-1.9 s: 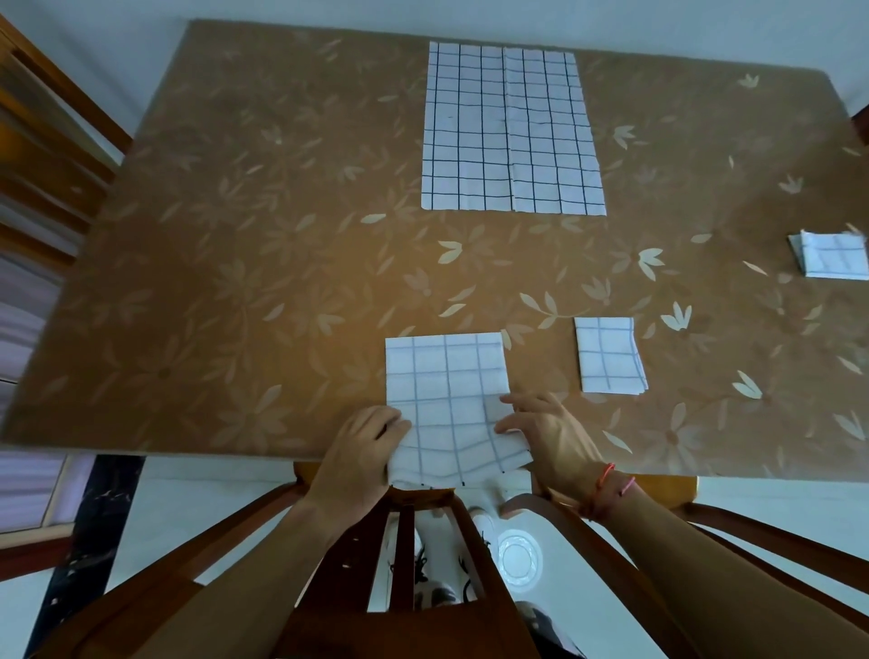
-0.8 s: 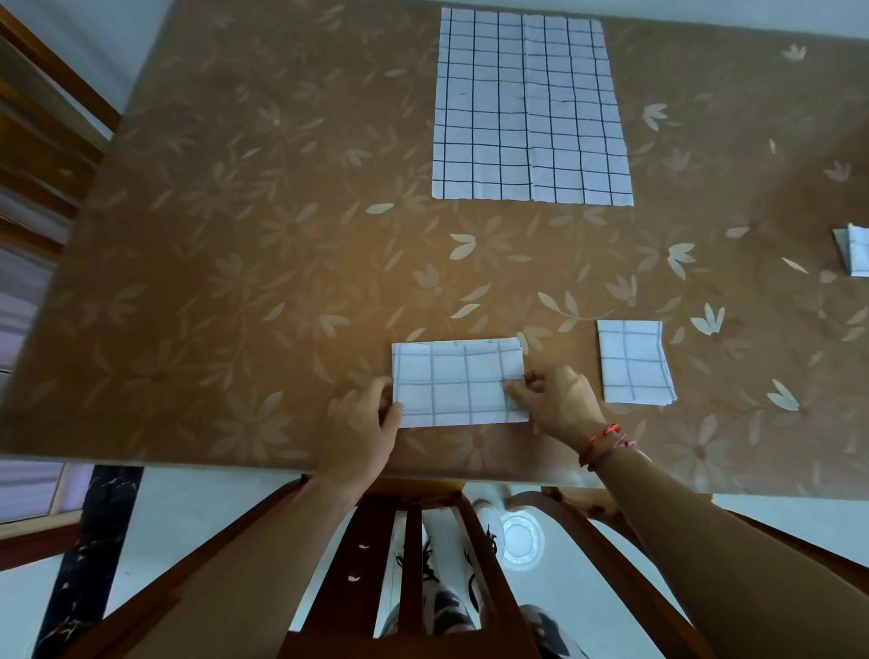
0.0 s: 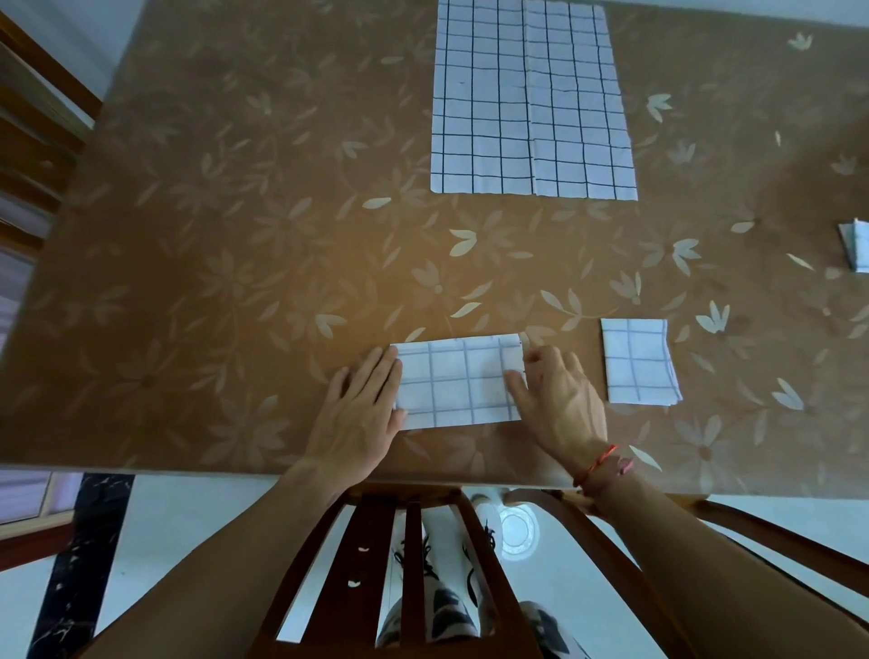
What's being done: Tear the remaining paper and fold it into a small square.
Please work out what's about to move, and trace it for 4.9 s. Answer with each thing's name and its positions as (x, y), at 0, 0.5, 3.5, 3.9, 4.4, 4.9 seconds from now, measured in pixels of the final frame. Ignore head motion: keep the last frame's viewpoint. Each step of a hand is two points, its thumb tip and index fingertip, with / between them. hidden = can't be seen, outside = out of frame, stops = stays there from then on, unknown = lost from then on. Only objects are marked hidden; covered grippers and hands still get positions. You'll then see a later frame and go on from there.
white grid-patterned paper: (459, 382) (462, 381) (462, 385) (474, 383) (475, 409) (474, 416)
left hand: (398, 407)/(391, 368) (400, 410)/(390, 366) (434, 449)/(448, 422) (422, 462)/(422, 414) (429, 465)/(437, 417) (424, 454)/(437, 435)
right hand: (510, 372)/(527, 365) (414, 477)/(425, 409) (497, 352)/(483, 347) (524, 394)/(516, 373) (507, 439)/(493, 420) (506, 468)/(500, 434)

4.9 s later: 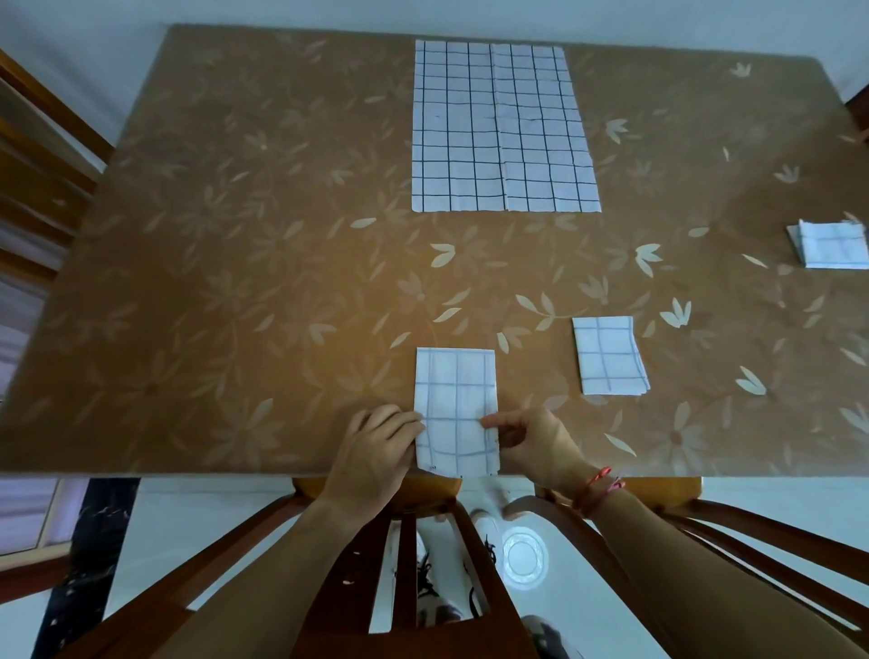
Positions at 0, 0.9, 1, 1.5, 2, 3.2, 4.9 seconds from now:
white grid-patterned paper: (456, 410) (456, 380) (457, 379) (458, 377) (458, 376) (455, 378) (395, 354)
left hand: (411, 448)/(422, 429) (415, 387)/(414, 397) (420, 385)/(416, 389) (418, 386)/(421, 360) (427, 389)/(428, 360) (414, 388)/(417, 350) (368, 336)/(343, 298)
right hand: (487, 457)/(481, 426) (487, 383)/(492, 385) (488, 380)/(494, 383) (487, 372)/(496, 376) (482, 358)/(491, 352) (482, 392)/(497, 361) (422, 333)/(437, 341)

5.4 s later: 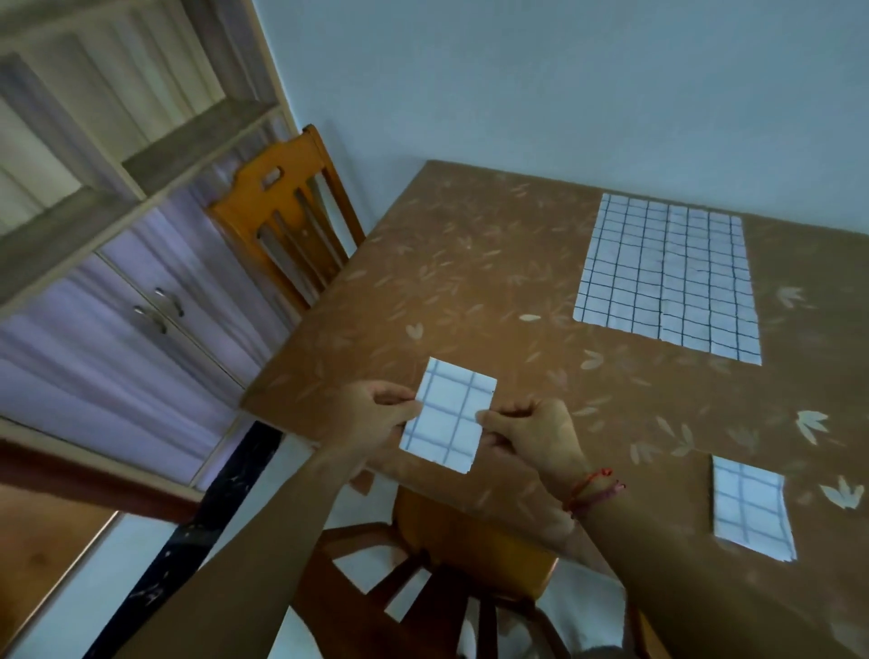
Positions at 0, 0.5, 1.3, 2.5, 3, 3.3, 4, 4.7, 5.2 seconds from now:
white grid-patterned paper: (448, 414) (414, 394) stops
left hand: (419, 404)/(415, 397) (377, 378)/(377, 375) (387, 372)/(388, 370) (394, 377)/(402, 359) (391, 391)/(400, 361) (385, 386)/(398, 361) (373, 418)/(382, 401) (379, 364)/(391, 361) (380, 367)/(393, 362)
right hand: (482, 416)/(487, 429) (431, 388)/(440, 394) (432, 380)/(433, 381) (405, 371)/(407, 360) (408, 386)/(421, 366) (415, 395)/(433, 369) (408, 404)/(432, 371) (440, 364)/(433, 376) (435, 366)/(427, 375)

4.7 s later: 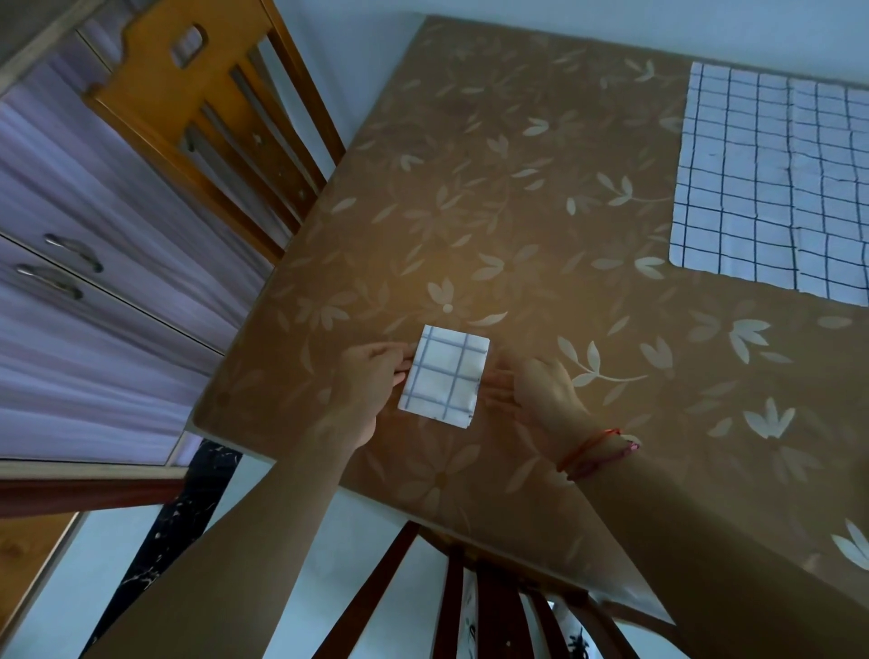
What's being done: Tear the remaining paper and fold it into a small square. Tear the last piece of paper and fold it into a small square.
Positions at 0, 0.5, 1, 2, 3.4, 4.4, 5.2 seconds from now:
white grid-patterned paper: (785, 179) (785, 179) (785, 179) (785, 179) (785, 179) (776, 191) (794, 217)
left hand: (399, 353)/(416, 347) (399, 357)/(420, 349) (399, 360)/(418, 350) (431, 347)/(433, 333) outside/(805, 303) (757, 281)/(732, 241) (725, 301)/(734, 262)
right hand: (495, 353)/(486, 373) (488, 356)/(480, 375) (487, 353)/(475, 370) (526, 345)/(514, 382) outside (864, 312)/outside outside

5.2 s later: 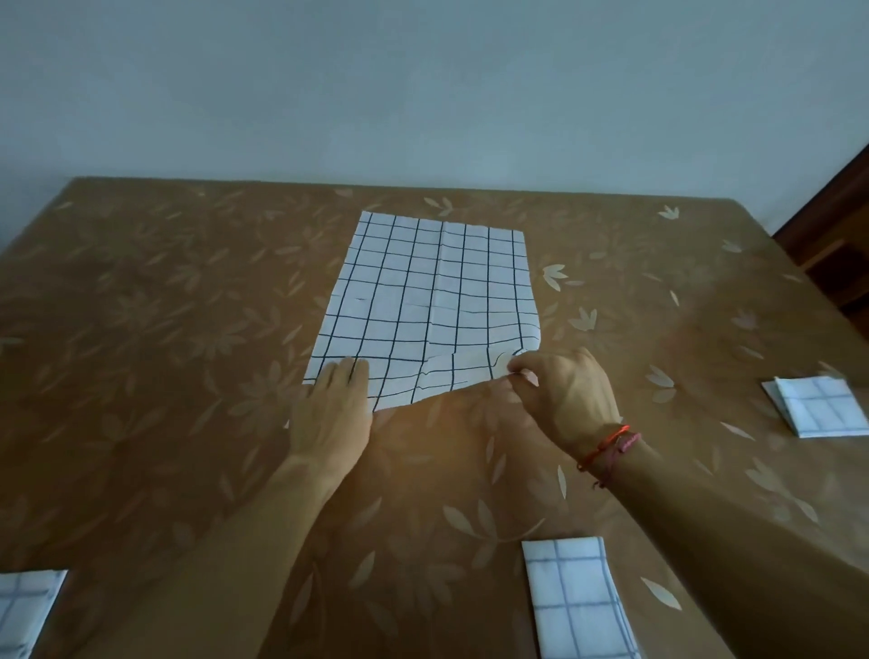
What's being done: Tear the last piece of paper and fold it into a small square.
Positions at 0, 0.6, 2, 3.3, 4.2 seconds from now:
white grid-patterned paper: (432, 307) (372, 379) (278, 647) (296, 609) (336, 576)
left hand: (362, 414)/(360, 374) (197, 485)/(205, 483) outside outside outside/(121, 647)
right hand: (522, 380)/(517, 379) (532, 518)/(535, 483) outside (503, 623)/(508, 653) (465, 581)/(490, 552)

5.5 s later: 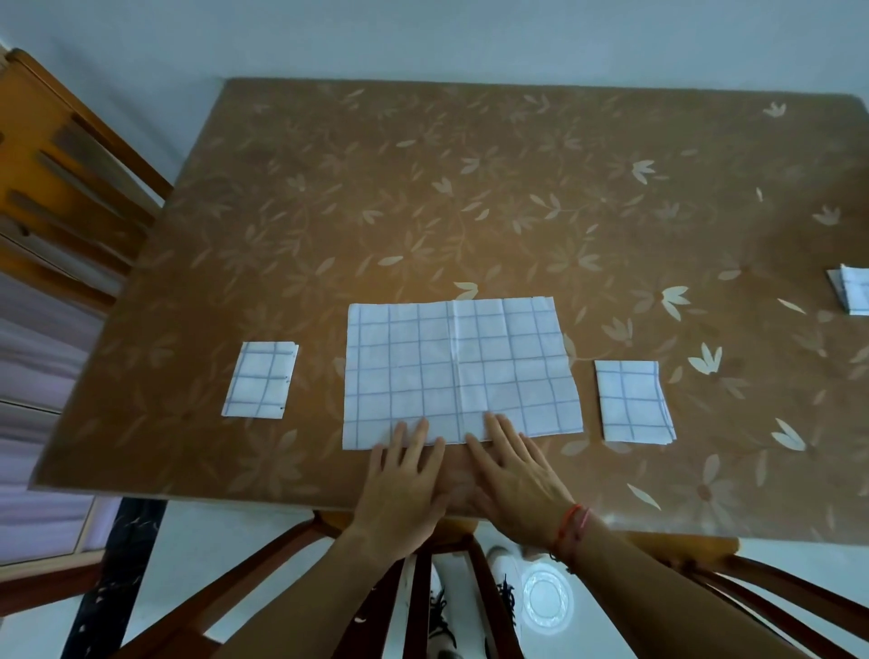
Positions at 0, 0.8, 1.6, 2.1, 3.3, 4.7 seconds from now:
white grid-patterned paper: (458, 372) (457, 374) (457, 371) (457, 369) (482, 386) (472, 404)
left hand: (445, 495)/(433, 451) (395, 488)/(368, 436) (446, 470)/(436, 420) (445, 469)/(436, 421) (486, 463)/(471, 407) (400, 444)/(402, 461)
right hand: (476, 499)/(477, 444) (535, 483)/(561, 423) (554, 373)/(564, 378) (541, 358)/(562, 372) (554, 431)/(555, 430) (540, 426)/(557, 441)

